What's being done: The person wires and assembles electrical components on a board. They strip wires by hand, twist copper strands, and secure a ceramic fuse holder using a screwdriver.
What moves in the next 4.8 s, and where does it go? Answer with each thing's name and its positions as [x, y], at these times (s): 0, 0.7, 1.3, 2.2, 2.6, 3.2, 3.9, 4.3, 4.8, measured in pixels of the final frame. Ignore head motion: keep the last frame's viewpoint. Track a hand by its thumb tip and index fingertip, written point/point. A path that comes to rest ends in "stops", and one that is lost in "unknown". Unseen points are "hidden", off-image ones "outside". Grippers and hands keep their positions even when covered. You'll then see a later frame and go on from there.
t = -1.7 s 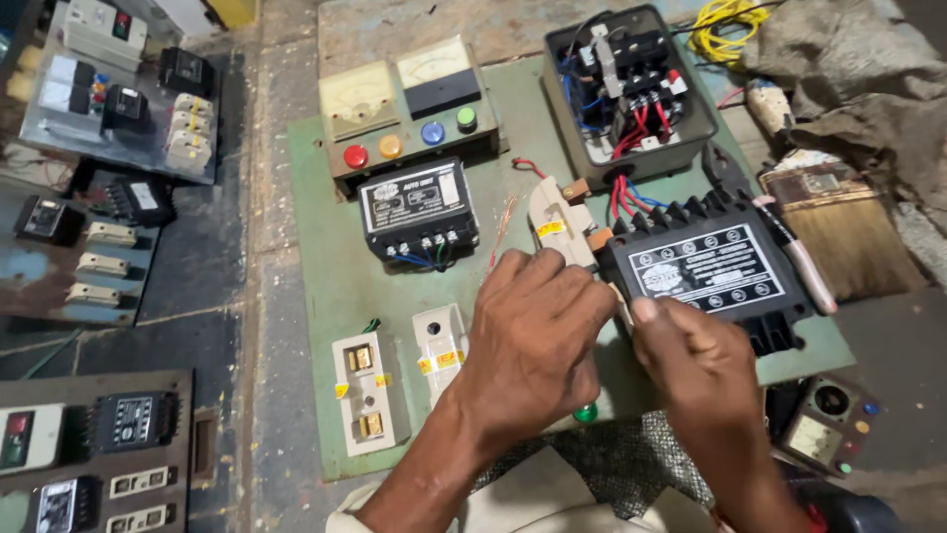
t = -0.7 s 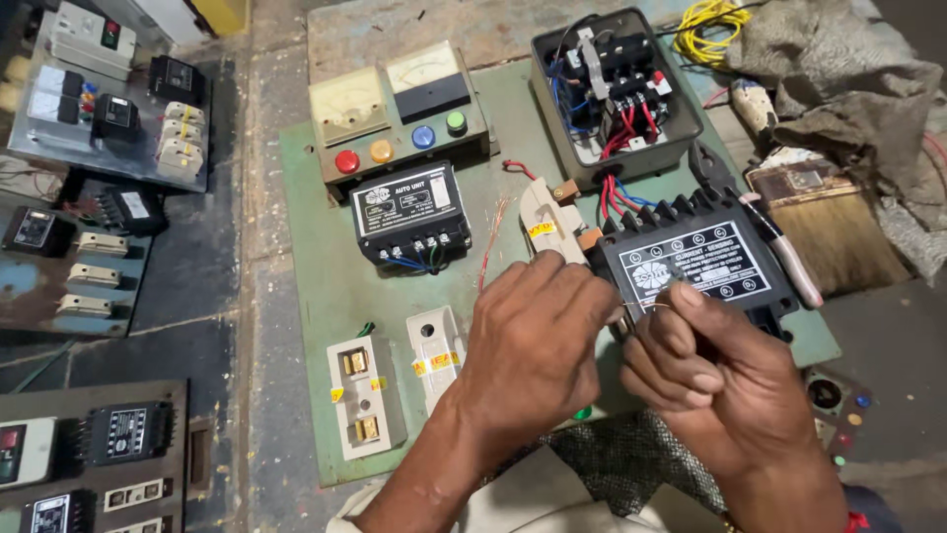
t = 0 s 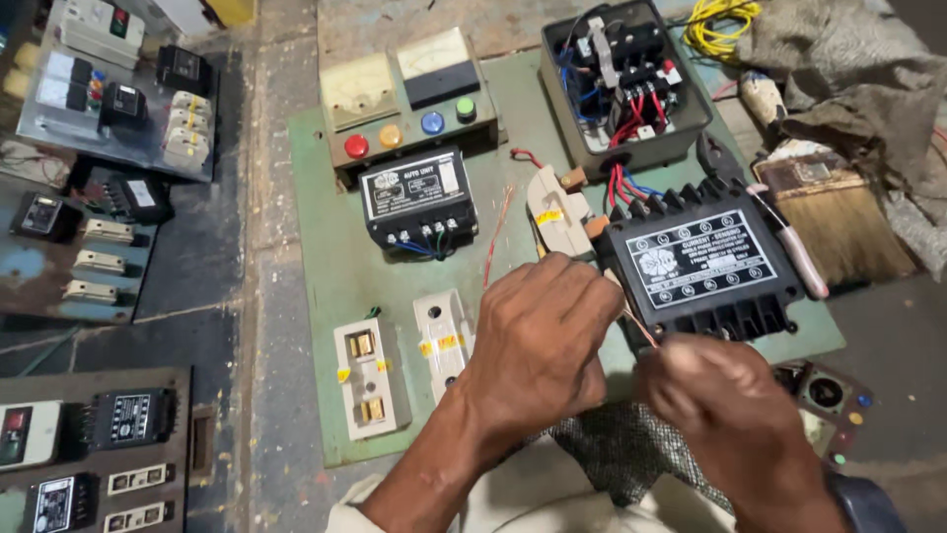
thin twisted copper wire: [641, 327] [658, 402] [657, 426] [656, 462] [680, 489] [690, 466] [669, 471] [669, 489] [672, 488]
left hand: [581, 336]/[600, 312] [611, 404]/[618, 405] [597, 431]/[620, 423] [608, 512]/[626, 510] [620, 506]/[636, 503] [628, 517]/[642, 519] [597, 490]/[619, 482] [598, 490]/[609, 487] [614, 489]/[618, 492]
right hand: [669, 334]/[658, 389] [679, 382]/[686, 443] [778, 440]/[737, 473] [693, 429]/[669, 475] [806, 451]/[770, 494] [747, 438]/[711, 457] [772, 454]/[755, 512] [773, 486]/outside [782, 476]/outside

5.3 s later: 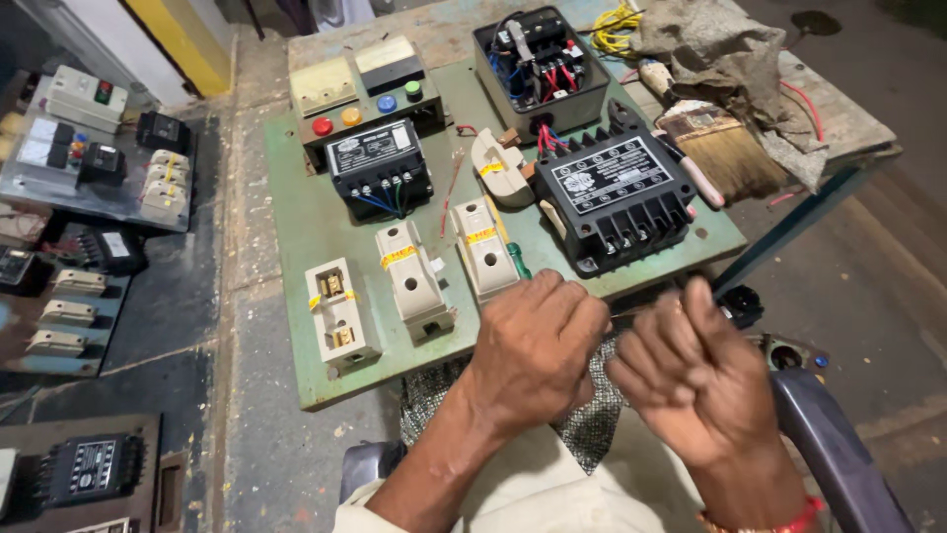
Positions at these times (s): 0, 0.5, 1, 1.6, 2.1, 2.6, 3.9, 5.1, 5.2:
thin twisted copper wire: [627, 311] [608, 304] [601, 325] [620, 297] [609, 326] [610, 330] [630, 311] [623, 320] [624, 329]
left hand: [590, 339]/[590, 321] [576, 349]/[574, 332] [572, 333]/[573, 319] [581, 358]/[583, 332] [580, 360]/[585, 338] [577, 347]/[578, 328] [588, 330]/[599, 286] [608, 341]/[615, 323] [600, 344]/[601, 334]
right hand: [679, 300]/[669, 362] [634, 299]/[612, 335] [624, 304]/[615, 344] [693, 279]/[680, 339] [643, 313]/[642, 366] [637, 322]/[616, 326] [663, 303]/[664, 343] [636, 313]/[626, 311] [648, 305]/[647, 338]

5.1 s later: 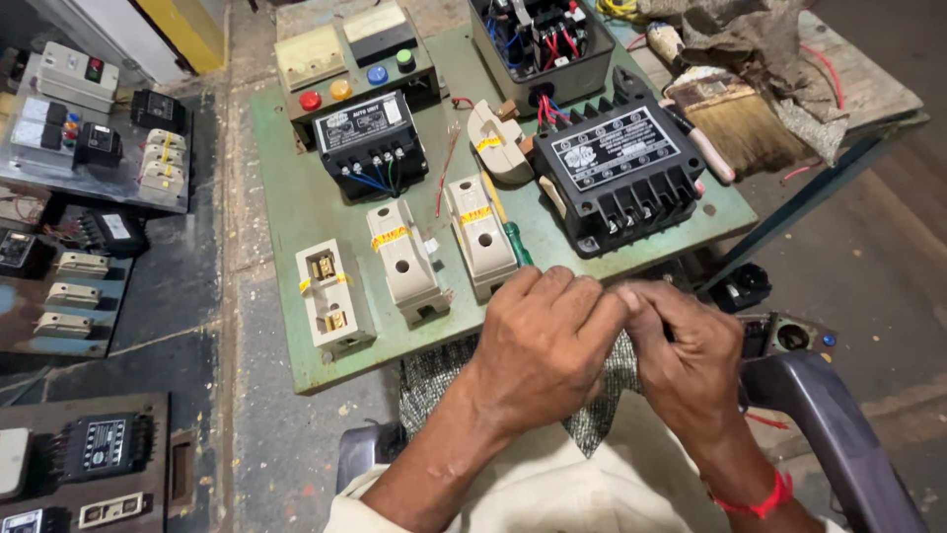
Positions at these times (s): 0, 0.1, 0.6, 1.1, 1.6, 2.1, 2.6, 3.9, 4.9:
thin twisted copper wire: [621, 301] [623, 309] [613, 312] [602, 298] [580, 291] [595, 304] [603, 297] [600, 302] [586, 306]
left hand: [605, 323]/[612, 305] [596, 326]/[597, 317] [576, 333]/[577, 320] [541, 305]/[554, 296] [539, 288]/[544, 288] [532, 312]/[551, 303] [564, 307]/[572, 255] [580, 319]/[586, 318] [565, 317]/[564, 316]
right hand: [635, 293]/[625, 291] [649, 284]/[648, 318] [651, 278]/[654, 335] [629, 316]/[655, 271] [642, 299]/[608, 302] [624, 296]/[617, 312] [633, 288]/[617, 317] [609, 312]/[635, 279] [630, 303]/[621, 291]

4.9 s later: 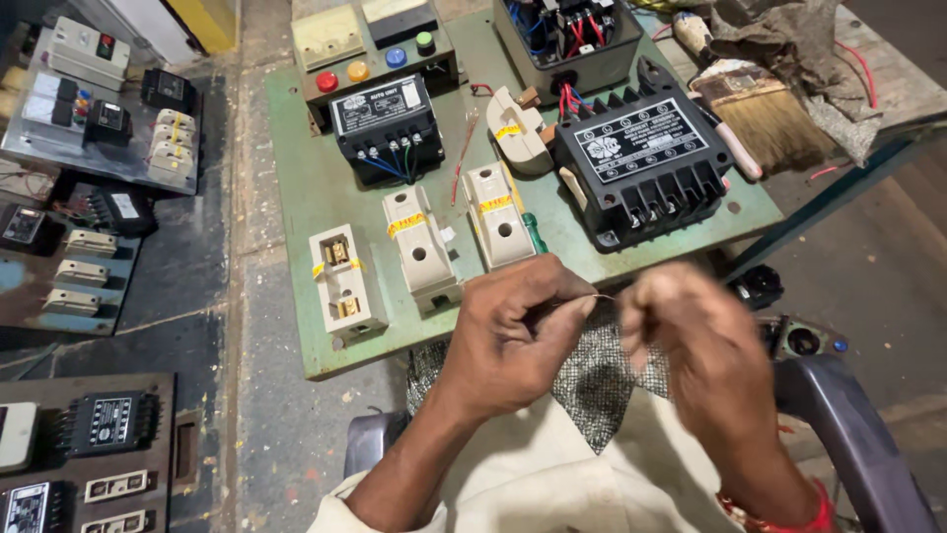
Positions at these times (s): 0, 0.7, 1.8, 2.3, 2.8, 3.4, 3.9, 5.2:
thin twisted copper wire: [604, 296] [600, 290] [599, 293] [601, 302] [581, 306] [603, 305] [615, 305] [604, 319]
left hand: [582, 306]/[581, 305] [578, 299]/[576, 308] [581, 306]/[583, 306] [572, 306]/[573, 297] [534, 327]/[542, 313] [545, 343]/[567, 310] [573, 358]/[571, 346] [556, 341]/[563, 313]
right hand: [649, 294]/[640, 281] [636, 301]/[635, 288] [654, 282]/[614, 314] [631, 304]/[611, 331] [597, 308]/[592, 326] [631, 291]/[636, 321] [660, 289]/[619, 295] [622, 310]/[621, 363]

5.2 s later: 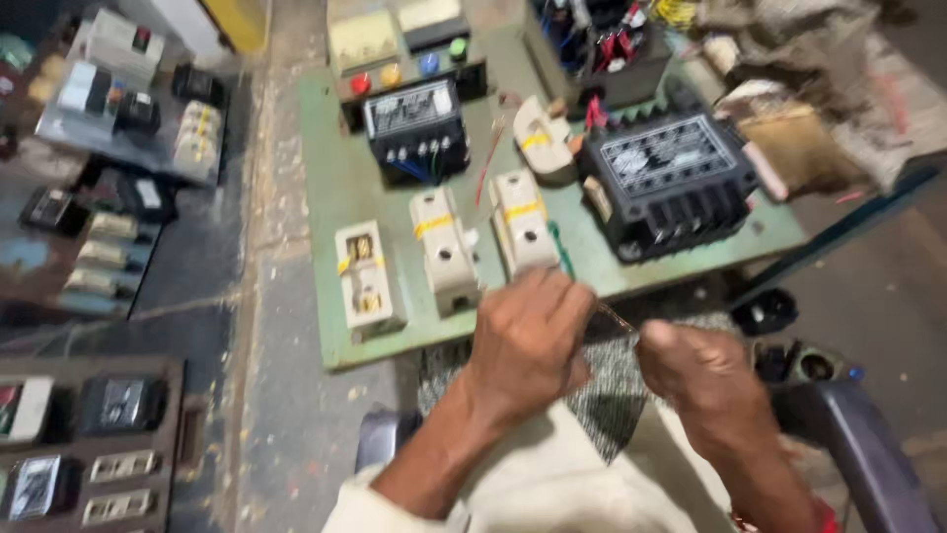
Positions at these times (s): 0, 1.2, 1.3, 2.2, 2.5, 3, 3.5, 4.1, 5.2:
thin twisted copper wire: [617, 318] [629, 299] [630, 281] [618, 295] [621, 295] [644, 303] [642, 311] [640, 316] [659, 328]
left hand: [568, 338]/[577, 310] [574, 317]/[581, 302] [584, 337]/[582, 323] [574, 349]/[587, 322] [584, 358]/[584, 338] [515, 313]/[525, 290] [602, 323]/[608, 316] [601, 351]/[608, 330] [622, 339]/[622, 334]
right hand: [635, 310]/[631, 362] [725, 292]/[698, 350] [717, 270]/[679, 316] [681, 292]/[640, 350] [640, 310]/[631, 362] [683, 277]/[694, 331] [661, 295]/[640, 334] [653, 305]/[665, 351] [674, 304]/[666, 355]

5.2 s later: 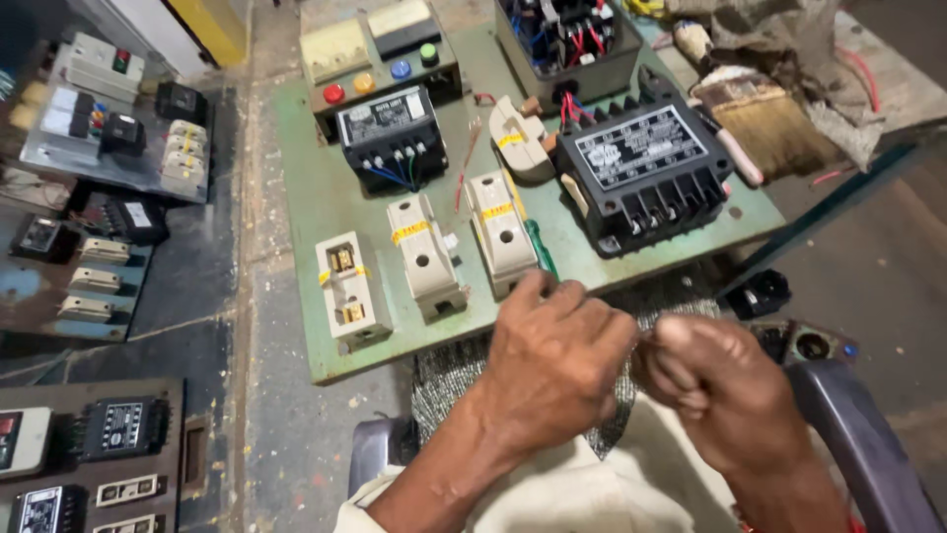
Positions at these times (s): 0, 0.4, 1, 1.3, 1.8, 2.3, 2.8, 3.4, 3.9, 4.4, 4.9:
thin twisted copper wire: [644, 336] [644, 331] [644, 325] [627, 309] [617, 307] [611, 312] [608, 308] [603, 305] [600, 300] [602, 306] [604, 309]
left hand: [608, 347]/[606, 343] [599, 337]/[595, 330] [599, 352]/[617, 335] [593, 317]/[597, 321] [578, 314]/[580, 315] [579, 316]/[582, 316] [579, 309]/[577, 311] [568, 304]/[561, 310] [562, 302]/[559, 308] [567, 306]/[561, 311] [572, 321]/[574, 325]
right hand: [658, 311]/[653, 363] [668, 305]/[675, 361] [670, 295]/[651, 349] [717, 318]/[715, 271] [673, 309]/[647, 306] [649, 313]/[638, 318] [632, 321]/[663, 297] [624, 328]/[667, 293] [667, 305]/[640, 297] [656, 297]/[644, 303] [654, 285]/[627, 318]

